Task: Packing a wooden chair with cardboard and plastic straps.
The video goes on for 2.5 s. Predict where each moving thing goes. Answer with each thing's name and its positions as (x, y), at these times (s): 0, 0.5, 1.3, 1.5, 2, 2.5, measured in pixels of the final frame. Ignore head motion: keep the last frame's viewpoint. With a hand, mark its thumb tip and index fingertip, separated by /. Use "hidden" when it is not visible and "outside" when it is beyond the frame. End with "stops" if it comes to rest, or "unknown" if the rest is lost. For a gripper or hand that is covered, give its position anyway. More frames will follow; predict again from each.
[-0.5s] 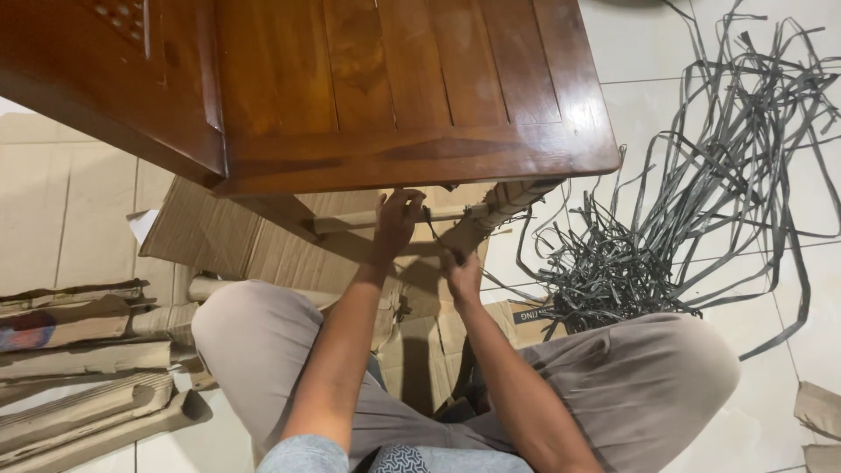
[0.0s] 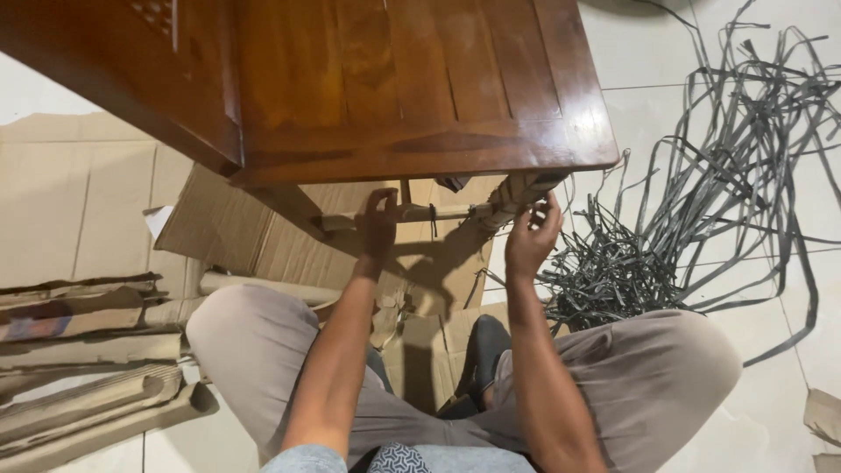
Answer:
wooden chair: (384, 95) (384, 85) (345, 111) (351, 112) (391, 75) (392, 72)
left hand: (403, 208)/(397, 198) (398, 216)/(396, 209) (372, 228)/(371, 218) (370, 226)/(368, 214) (393, 215)/(391, 194) (399, 193)/(392, 182)
right hand: (530, 209)/(550, 191) (513, 198)/(537, 179) (491, 223)/(508, 213) (495, 221)/(517, 209) (539, 148)/(556, 121) (540, 130)/(556, 105)

